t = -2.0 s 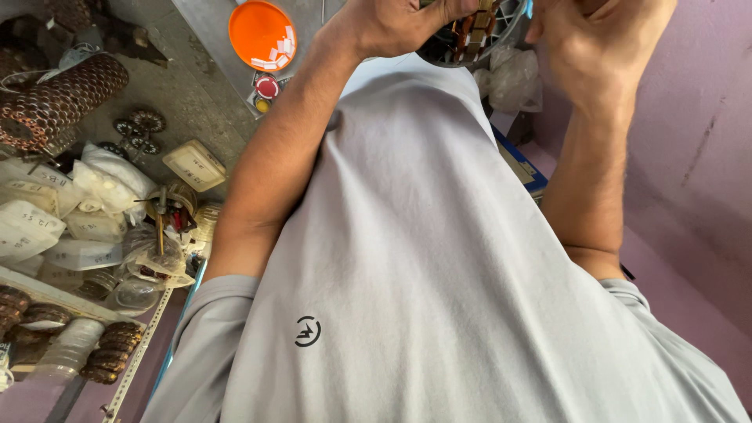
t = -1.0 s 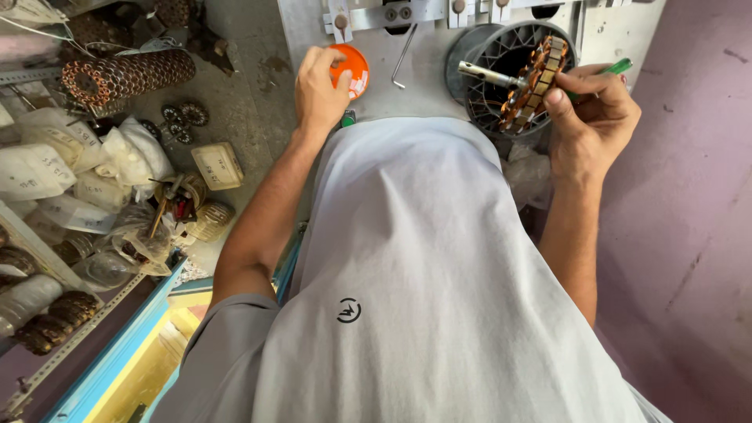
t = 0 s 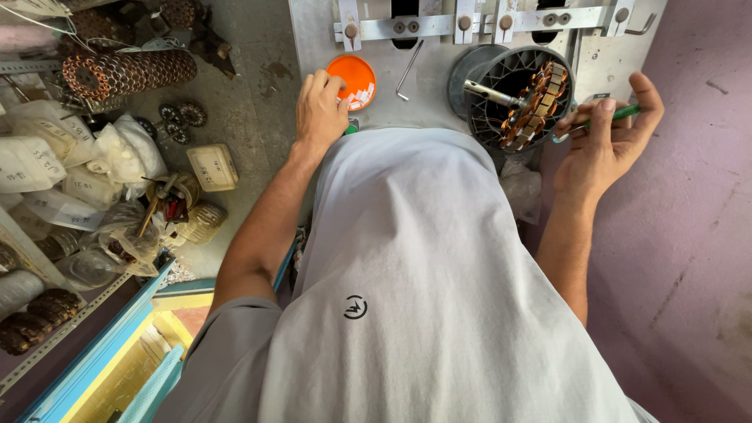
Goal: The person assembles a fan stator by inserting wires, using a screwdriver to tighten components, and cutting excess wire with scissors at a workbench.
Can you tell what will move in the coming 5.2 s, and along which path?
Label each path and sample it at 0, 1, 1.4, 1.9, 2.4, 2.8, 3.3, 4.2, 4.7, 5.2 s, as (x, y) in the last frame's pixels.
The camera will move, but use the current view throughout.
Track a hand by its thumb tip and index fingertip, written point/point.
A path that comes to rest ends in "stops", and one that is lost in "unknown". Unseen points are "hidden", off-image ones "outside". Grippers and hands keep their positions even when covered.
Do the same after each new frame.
copper-wound fan stator with shaft: (535, 106) (535, 106) (535, 106) (535, 106) (535, 106) (535, 106) (535, 106) (506, 120) (502, 131) (496, 136)
green-handled screwdriver: (609, 116) (605, 122) (605, 122) (619, 136) (505, 160) (498, 165) (521, 165) (530, 174) (518, 186) (545, 156)
small white insulation paper piece: hidden hidden (347, 88) (346, 77) (461, 139) (466, 145) (482, 149) (511, 135) (513, 142) hidden
left hand: (346, 101)/(342, 88) (347, 90)/(338, 86) (349, 92)/(340, 86) (345, 75)/(340, 72) (456, 144)/(453, 131) (456, 140)/(454, 133) (473, 153)/(477, 138) (494, 125)/(530, 93) (494, 133)/(526, 124) (501, 132)/(527, 125)
right hand: (606, 100)/(632, 85) (604, 104)/(626, 93) (613, 105)/(625, 98) (619, 119)/(648, 103) (463, 138)/(475, 132) (477, 138)/(484, 142) (496, 151)/(505, 150) (514, 139)/(523, 140) (511, 145)/(520, 149) (513, 147)/(521, 144)

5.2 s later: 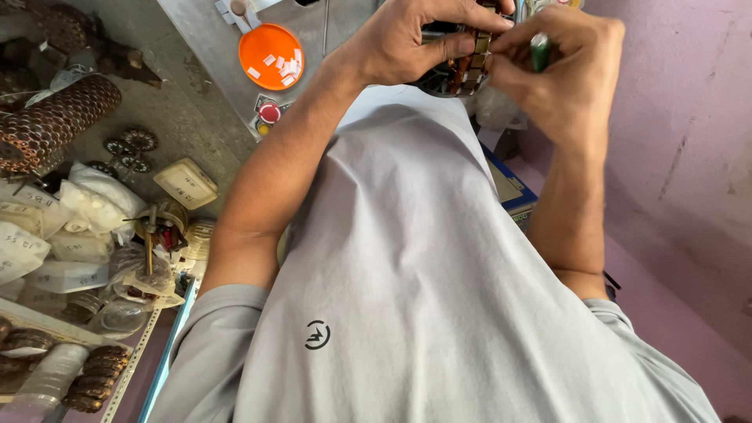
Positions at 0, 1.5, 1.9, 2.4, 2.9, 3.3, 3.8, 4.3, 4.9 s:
copper-wound fan stator with shaft: (472, 54) (469, 52) (494, 52) (493, 55) (495, 56) (488, 54) (466, 35) stops
green-handled screwdriver: (539, 52) (583, 50) (541, 84) (540, 60) (576, 40) (538, 57) (609, 37) (554, 49) (500, 108)
left hand: (477, 46)/(503, 25) (472, 100)/outside (468, 58)/outside (474, 59)/(498, 22) (480, 47)/(505, 22) (480, 45)/(502, 17) (277, 77)/(268, 70) (286, 65)/(275, 63) (431, 87)/(424, 78)
right hand: (497, 58)/(504, 51) (589, 38)/(617, 29) (519, 73)/(567, 97) (515, 50)/(557, 70) (543, 28)/(602, 26) (516, 39)/(552, 56) (567, 18)/(633, 22) (527, 45)/(562, 34) (446, 83)/(457, 77)

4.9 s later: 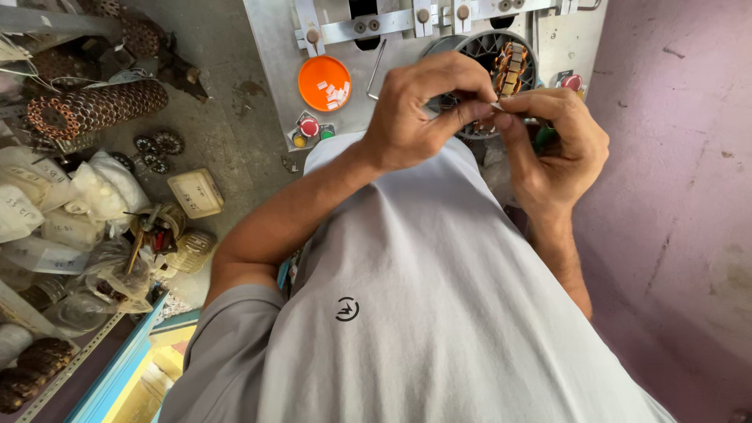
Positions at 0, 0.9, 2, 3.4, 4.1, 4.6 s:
copper-wound fan stator with shaft: (509, 73) (509, 73) (547, 82) (540, 90) (542, 77) (558, 78)
green-handled screwdriver: (544, 137) (554, 144) (564, 139) (578, 102) (603, 122) (591, 105)
small white insulation paper piece: (496, 106) (522, 120) (548, 95) (521, 100) hidden hidden
left hand: (489, 105)/(487, 95) (515, 121)/(520, 104) (531, 94)/(559, 71) (523, 110)/(557, 78) (520, 126)/(566, 39) (517, 130)/(570, 38)
right hand: (500, 107)/(513, 102) (521, 120)/(535, 118) (548, 101)/(561, 101) (535, 105)/(551, 100) (600, 111)/(640, 112) (578, 94)/(630, 95)

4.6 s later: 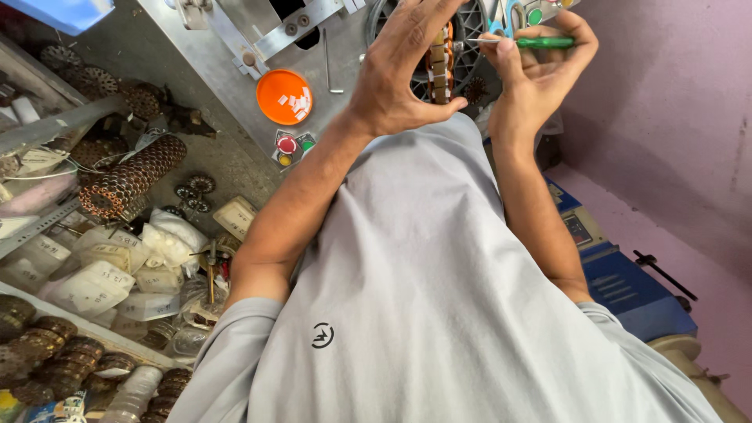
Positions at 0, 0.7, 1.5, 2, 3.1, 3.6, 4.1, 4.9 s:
copper-wound fan stator with shaft: (441, 61) (449, 63) (448, 63) (448, 62) (393, 67) stops
green-handled screwdriver: (526, 42) (483, 111) (498, 94) (529, 53) (561, 42) (515, 60) (474, 96) (414, 149)
small white insulation paper piece: hidden hidden hidden hidden hidden (287, 99) (338, 125) (371, 137)
left hand: (457, 100)/(450, 1) (442, 66)/(459, 31) (446, 65)/(454, 39) (447, 52)/(465, 23) (301, 82)/(293, 74) (288, 99)/(280, 100) (332, 124)/(326, 122) (364, 136)/(353, 133)
right hand: (506, 37)/(567, 14) (470, 99)/(496, 123) (479, 77)/(507, 105) (496, 46)/(569, 31) (535, 28)/(587, 9) (498, 43)/(518, 33) (385, 148)/(363, 138) (379, 132)/(378, 129)

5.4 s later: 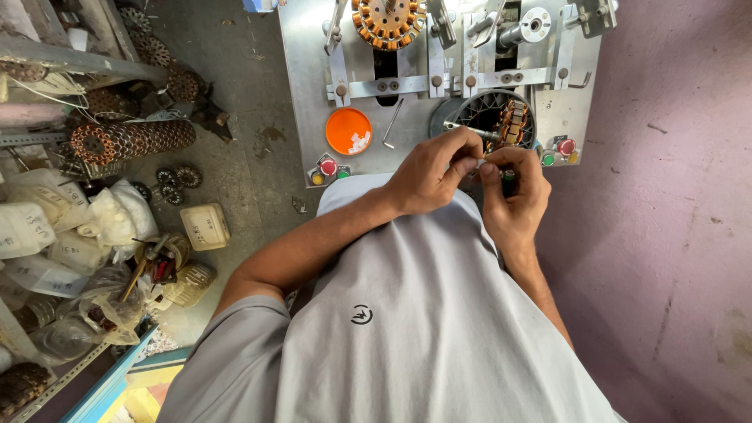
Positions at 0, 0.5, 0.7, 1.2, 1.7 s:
copper-wound fan stator with shaft: (511, 127) (511, 127) (511, 127) (531, 126) (527, 131)
green-handled screwdriver: (508, 179) (529, 189) (524, 194) (555, 177) (545, 178)
small white insulation paper piece: (481, 163) (487, 166) (491, 163) (534, 139) (538, 138)
left hand: (473, 162)/(474, 153) (482, 168)/(484, 156) (486, 165)/(489, 152) (518, 132)/(547, 97) (526, 126)/(553, 119)
right hand: (488, 162)/(495, 156) (489, 170)/(500, 164) (493, 165)/(503, 162) (536, 143)/(546, 143) (534, 142)/(543, 142)

